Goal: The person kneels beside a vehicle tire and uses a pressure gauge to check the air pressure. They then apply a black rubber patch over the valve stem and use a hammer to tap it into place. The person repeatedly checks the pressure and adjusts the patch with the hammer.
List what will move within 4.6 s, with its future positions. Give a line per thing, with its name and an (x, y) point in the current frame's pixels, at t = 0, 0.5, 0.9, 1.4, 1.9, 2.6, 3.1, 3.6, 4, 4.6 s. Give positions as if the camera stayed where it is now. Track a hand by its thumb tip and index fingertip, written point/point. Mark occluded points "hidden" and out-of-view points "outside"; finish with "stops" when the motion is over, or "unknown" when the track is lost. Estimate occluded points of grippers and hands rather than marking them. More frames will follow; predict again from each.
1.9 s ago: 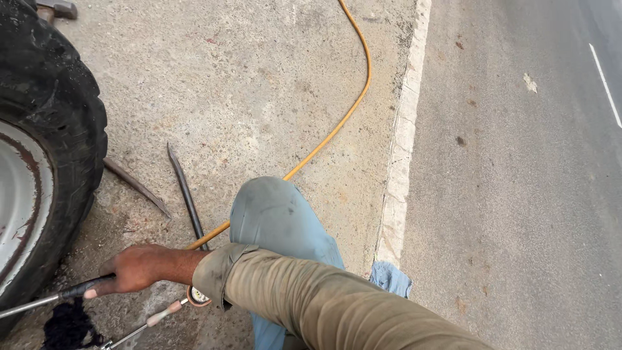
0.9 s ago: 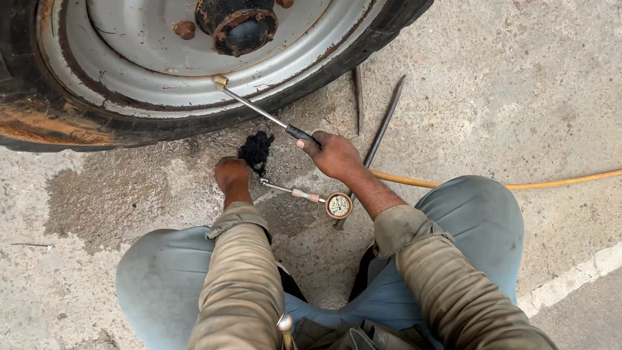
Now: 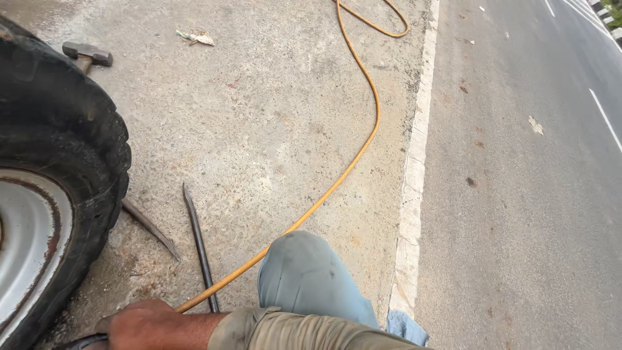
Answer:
metal air inflator chuck on yellow hose: (64, 347) outside outside (112, 332) (97, 276) (65, 312) (74, 285) (62, 287) (60, 292) (61, 299)
left hand: (110, 314)/(103, 321) (32, 334)/(23, 342) outside outside outside outside outside outside outside outside
right hand: outside/(102, 331) outside/(116, 336) outside/(138, 330) outside/(173, 346) (168, 342)/(189, 325) (131, 325)/(153, 322) (121, 319)/(148, 308) (123, 298)/(144, 309) (120, 301)/(144, 310) (120, 308)/(143, 316)

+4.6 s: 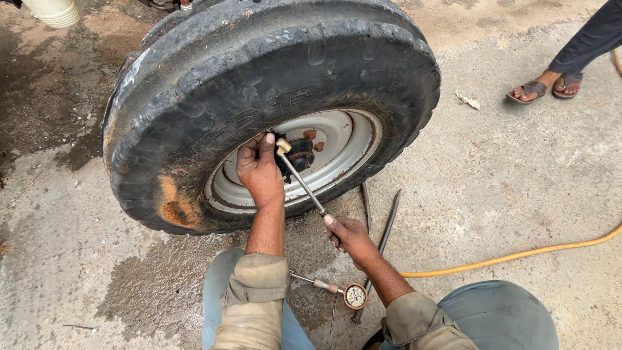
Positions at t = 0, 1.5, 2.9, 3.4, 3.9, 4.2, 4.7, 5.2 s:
metal air inflator chuck on yellow hose: (309, 192) (288, 201) (280, 205) (280, 205) (276, 208) (279, 205) (282, 202) (276, 204)
black rag: (279, 158) (261, 168) stops
left hand: (268, 138)/(265, 136) (276, 171)/(198, 151) (267, 151)/(186, 140) (264, 151)/(186, 142) (267, 151)/(190, 138) (269, 158)/(188, 129) (265, 156)/(198, 120) (267, 158)/(194, 125)
right hand: (328, 219)/(331, 234) (303, 227)/(304, 249) (290, 220)/(289, 244) (291, 222)/(290, 247) (288, 226)/(286, 254) (291, 223)/(288, 250) (292, 218)/(290, 247) (286, 217)/(284, 246)

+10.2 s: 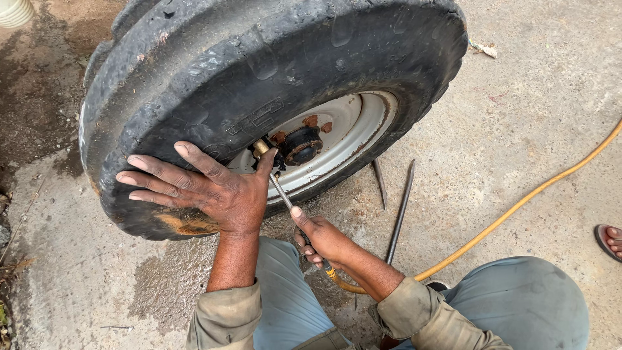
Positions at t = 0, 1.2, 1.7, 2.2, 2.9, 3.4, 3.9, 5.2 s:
metal air inflator chuck on yellow hose: (285, 197) (285, 198) (284, 197) (284, 194) (288, 188) (291, 190) (296, 173) (289, 188)
left hand: (274, 156)/(180, 153) (273, 155)/(183, 153) (270, 154)/(182, 154) (264, 162)/(187, 152) (260, 168)/(188, 151) (267, 164)/(196, 145) (282, 129)/(199, 94) (268, 148)/(174, 150)
right hand: (297, 209)/(306, 243) (297, 211)/(306, 247) (296, 210)/(305, 246) (297, 208)/(306, 244) (302, 203)/(308, 243) (305, 204)/(313, 243) (304, 181)/(309, 222) (300, 199)/(309, 234)

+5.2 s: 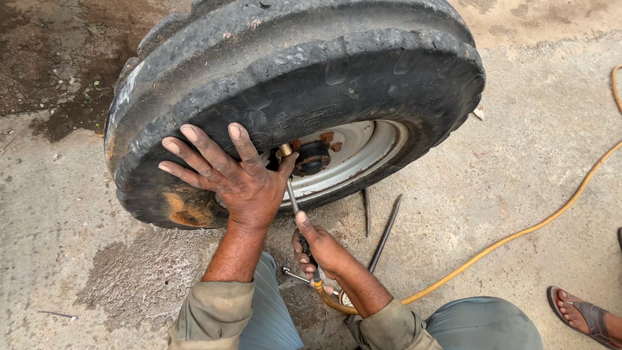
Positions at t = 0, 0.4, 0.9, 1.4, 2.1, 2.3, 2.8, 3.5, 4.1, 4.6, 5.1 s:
metal air inflator chuck on yellow hose: (294, 200) (294, 199) (282, 197) (297, 194) (287, 207) stops
left hand: (293, 157)/(230, 136) (297, 158)/(235, 136) (270, 151)/(201, 119) (284, 147)/(244, 117) (295, 170)/(234, 147) (291, 168)/(234, 150) (291, 170)/(229, 153) stops
right hand: (303, 213)/(302, 249) (304, 211)/(303, 248) (294, 213)/(293, 251) (300, 198)/(301, 238) (297, 221)/(296, 257) stops

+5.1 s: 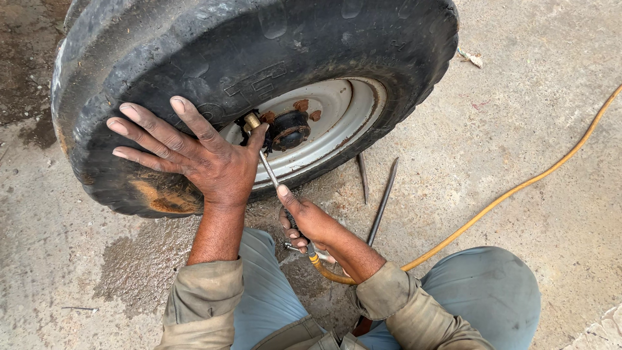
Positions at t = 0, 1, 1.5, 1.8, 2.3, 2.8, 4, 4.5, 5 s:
metal air inflator chuck on yellow hose: (271, 174) (253, 181) (250, 184) (252, 190) (257, 202) (264, 263) hidden hidden hidden
orange dial tire pressure gauge: (327, 258) (327, 258) (327, 258) (327, 258) (327, 258) (327, 258) (288, 208) (280, 205) (278, 205)
right hand: (284, 187)/(291, 224) (275, 204)/(278, 240) (276, 212)/(275, 241) unknown

